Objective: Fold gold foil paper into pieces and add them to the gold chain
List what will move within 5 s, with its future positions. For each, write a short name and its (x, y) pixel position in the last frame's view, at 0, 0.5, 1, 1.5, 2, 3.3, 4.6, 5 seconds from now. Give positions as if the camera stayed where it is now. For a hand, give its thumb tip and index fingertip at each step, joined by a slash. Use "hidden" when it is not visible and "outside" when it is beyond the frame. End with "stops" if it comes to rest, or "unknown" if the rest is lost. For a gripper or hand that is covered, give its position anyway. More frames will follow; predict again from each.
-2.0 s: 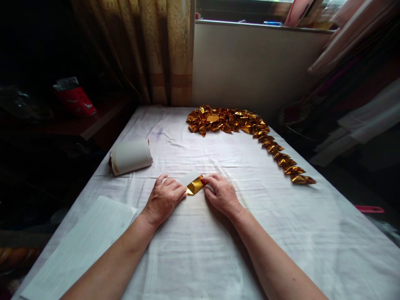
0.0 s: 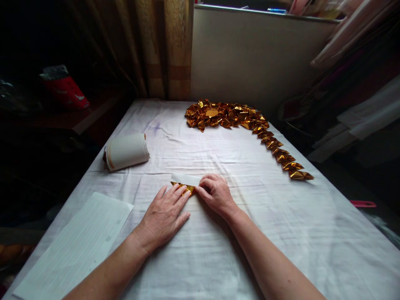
left hand: (190, 212)/(191, 191) (190, 213)/(194, 195) (190, 212)/(194, 195) (190, 211)/(194, 196) (190, 212)/(193, 196) (177, 196)/(179, 189) (179, 195)/(178, 197) (176, 192)/(177, 185)
right hand: (197, 187)/(199, 191) (195, 186)/(199, 190) (195, 186)/(199, 190) (197, 185)/(199, 188) (195, 186)/(198, 186) (189, 196)/(190, 190) (193, 188)/(196, 194) (190, 184)/(194, 187)

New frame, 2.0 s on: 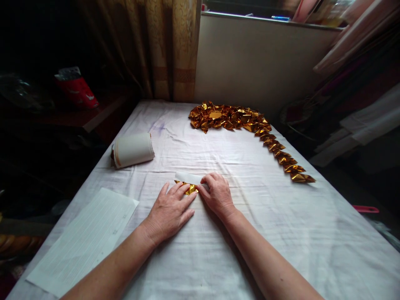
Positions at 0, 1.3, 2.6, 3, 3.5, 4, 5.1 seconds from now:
left hand: (193, 209)/(196, 195) (181, 194)/(183, 187) (183, 193)/(181, 195) (180, 190)/(181, 183) (180, 191)/(183, 186) (180, 193)/(184, 188) (192, 199)/(189, 182)
right hand: (198, 185)/(201, 185) (193, 195)/(194, 189) (197, 186)/(199, 193) (194, 183)/(197, 186) (198, 180)/(198, 182) (185, 203)/(184, 183) (191, 198)/(194, 180)

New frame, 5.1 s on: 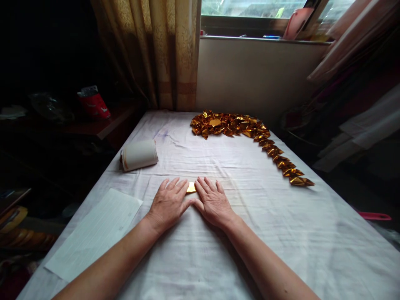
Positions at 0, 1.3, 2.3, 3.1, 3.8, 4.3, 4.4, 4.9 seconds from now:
small gold foil sheet with white backing: (191, 187) (191, 189) (189, 184) (200, 186) (199, 187) (200, 185) (201, 184) (198, 187)
left hand: (192, 199)/(190, 184) (180, 193)/(180, 196) (189, 172)/(188, 160) (196, 196)/(196, 174) (197, 196)/(197, 194) (196, 195)/(199, 193) (196, 195)/(201, 194) (192, 200)/(191, 187)
right hand: (192, 199)/(194, 183) (196, 198)/(196, 183) (200, 191)/(198, 192) (211, 182)/(208, 175) (202, 187)/(202, 187) (205, 184)/(206, 185) (208, 181)/(207, 183) (213, 181)/(207, 170)

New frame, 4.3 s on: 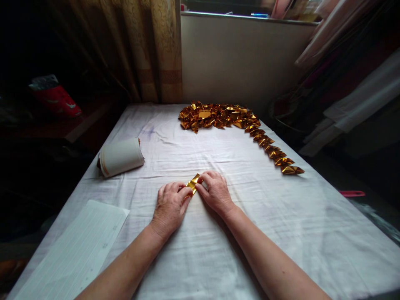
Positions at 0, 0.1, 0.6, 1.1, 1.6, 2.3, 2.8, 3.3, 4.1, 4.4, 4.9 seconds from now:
small gold foil sheet with white backing: (193, 185) (193, 184) (191, 188) (193, 189) (192, 188) (192, 186) (191, 186) (191, 187) (193, 194) stops
left hand: (189, 197)/(192, 194) (189, 197)/(194, 194) (185, 202)/(183, 189) (187, 205)/(191, 195) (186, 199)/(187, 197) (189, 199)/(188, 197) (189, 200)/(189, 196) (189, 200)/(187, 198) (179, 193)/(183, 192) (189, 206)/(187, 197) (190, 208)/(188, 199)
right hand: (198, 183)/(199, 184) (201, 179)/(200, 181) (205, 179)/(199, 168) (197, 200)/(192, 199) (194, 198)/(192, 199) (192, 195)/(194, 196) (191, 193)/(193, 195) (196, 195)/(198, 192) (214, 196)/(200, 188) (209, 197)/(197, 193) (213, 201)/(197, 192)

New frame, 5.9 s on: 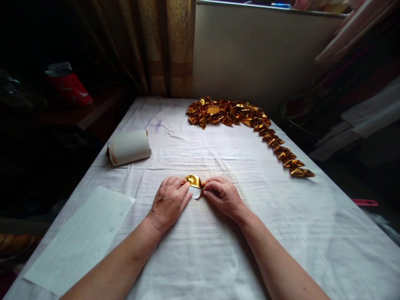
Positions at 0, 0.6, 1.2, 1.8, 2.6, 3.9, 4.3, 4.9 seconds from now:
left hand: (190, 192)/(190, 188) (199, 196)/(190, 187) (198, 196)/(191, 187) (198, 196)/(190, 189) (199, 193)/(190, 188) (183, 193)/(187, 185) (186, 187)/(186, 184) (182, 186)/(183, 185)
right hand: (204, 191)/(204, 192) (204, 192)/(204, 192) (205, 192)/(201, 192) (204, 189)/(200, 190) (202, 191)/(200, 189) (201, 196)/(198, 191) (197, 195)/(197, 190) (203, 183)/(201, 188)

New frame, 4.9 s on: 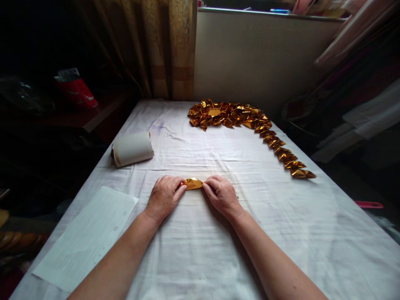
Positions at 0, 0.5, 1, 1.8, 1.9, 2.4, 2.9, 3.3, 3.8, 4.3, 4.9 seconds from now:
left hand: (184, 186)/(185, 185) (182, 186)/(187, 179) (185, 192)/(191, 181) (184, 186)/(184, 183) (183, 185)/(184, 183) (183, 183)/(183, 183) (195, 201)/(197, 189) (198, 211)/(196, 188) (196, 210)/(195, 188) (189, 209)/(190, 188) (192, 208)/(193, 191)
right hand: (204, 184)/(202, 188) (201, 180)/(204, 183) (192, 196)/(188, 179) (198, 189)/(196, 177) (199, 187)/(196, 179) (203, 181)/(203, 185) (205, 178)/(204, 176) (199, 202)/(197, 184) (200, 200)/(199, 181) (196, 205)/(195, 184) (198, 202)/(199, 183)

